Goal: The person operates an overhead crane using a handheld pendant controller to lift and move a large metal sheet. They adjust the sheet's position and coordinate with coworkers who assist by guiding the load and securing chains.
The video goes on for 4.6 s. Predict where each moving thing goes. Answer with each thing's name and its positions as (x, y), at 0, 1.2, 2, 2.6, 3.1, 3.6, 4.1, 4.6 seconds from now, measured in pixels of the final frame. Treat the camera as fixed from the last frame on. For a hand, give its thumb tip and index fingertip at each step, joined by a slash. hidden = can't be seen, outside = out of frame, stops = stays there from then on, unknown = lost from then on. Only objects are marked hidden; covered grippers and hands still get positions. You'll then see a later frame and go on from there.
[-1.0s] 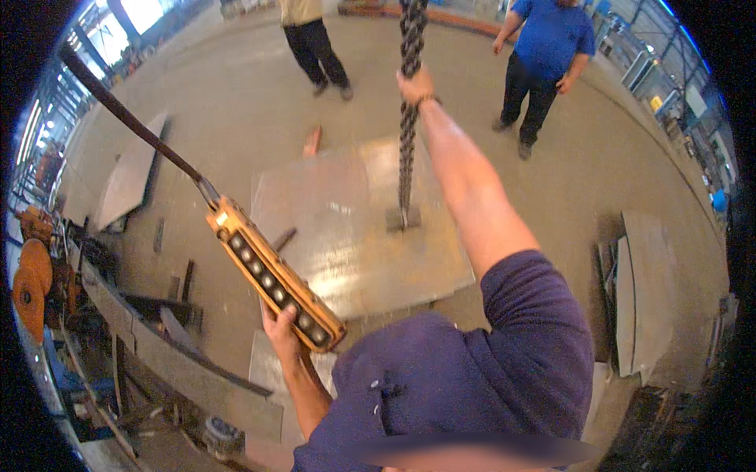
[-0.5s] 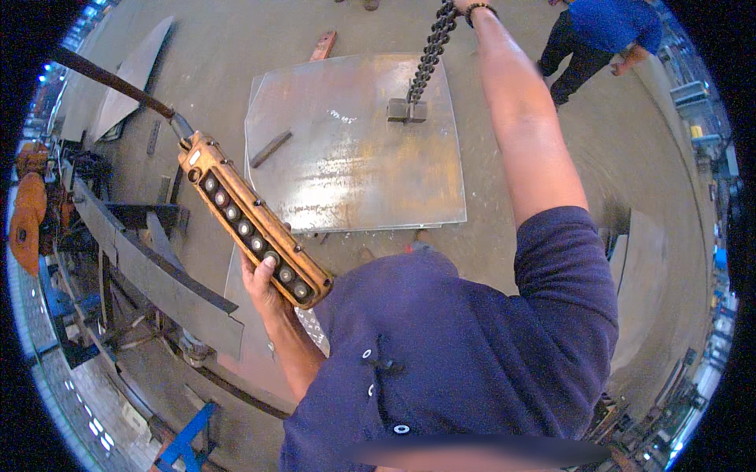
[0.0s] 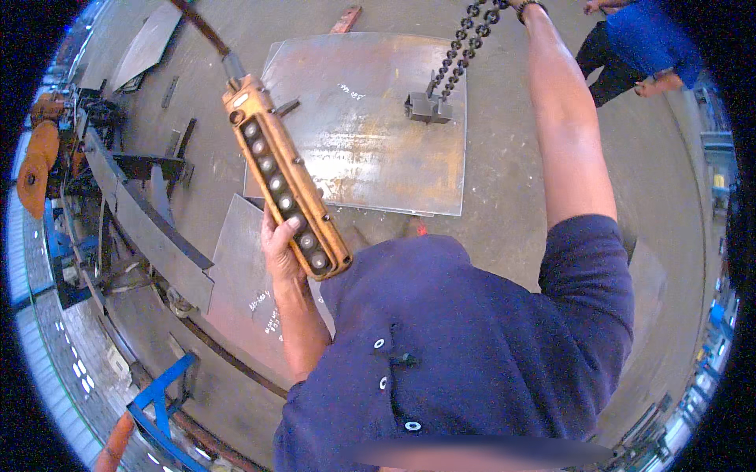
orange crane pendant controller: (283, 179) (276, 139) (253, 146) (241, 151) (248, 147) (299, 128) (327, 118) (308, 132)
black lifting chain with plate clamps: (467, 57) (478, 83) (467, 68) (463, 56) (495, 74) (518, 36) (483, 24) (419, 10)
left hand: (295, 217)/(289, 185) (271, 145)/(283, 147) (248, 155)/(261, 155) (242, 162)/(247, 158) (248, 162)/(252, 161) (299, 138)/(308, 139) (327, 123)/(336, 122) (313, 137)/(319, 141)
right hand: outside outside outside (481, 2)/(486, 6) (528, 28)/(531, 31) outside outside outside

